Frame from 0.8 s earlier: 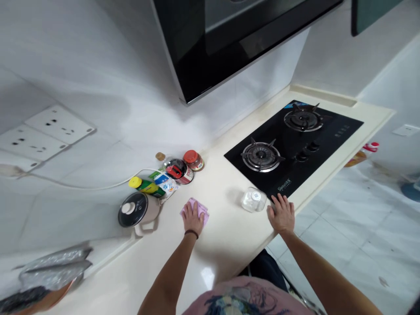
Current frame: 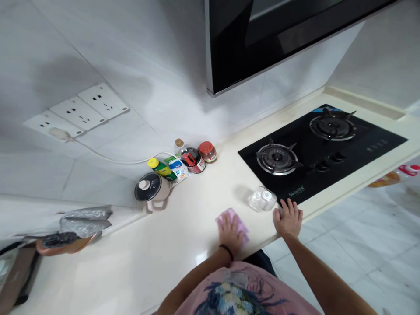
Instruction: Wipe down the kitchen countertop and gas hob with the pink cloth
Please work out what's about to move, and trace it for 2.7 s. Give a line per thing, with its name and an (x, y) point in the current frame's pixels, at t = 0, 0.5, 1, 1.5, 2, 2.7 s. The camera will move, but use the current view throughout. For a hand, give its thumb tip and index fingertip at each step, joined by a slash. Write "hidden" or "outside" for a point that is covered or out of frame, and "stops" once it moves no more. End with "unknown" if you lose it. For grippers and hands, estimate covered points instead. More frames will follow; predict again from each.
pink cloth: (232, 227) (222, 210) (188, 190) (179, 203) (213, 217) (152, 270)
left hand: (243, 235)/(236, 217) (231, 214)/(225, 200) (194, 189)/(187, 183) (183, 202)/(175, 197) (221, 221)/(213, 208) (158, 266)/(149, 259)

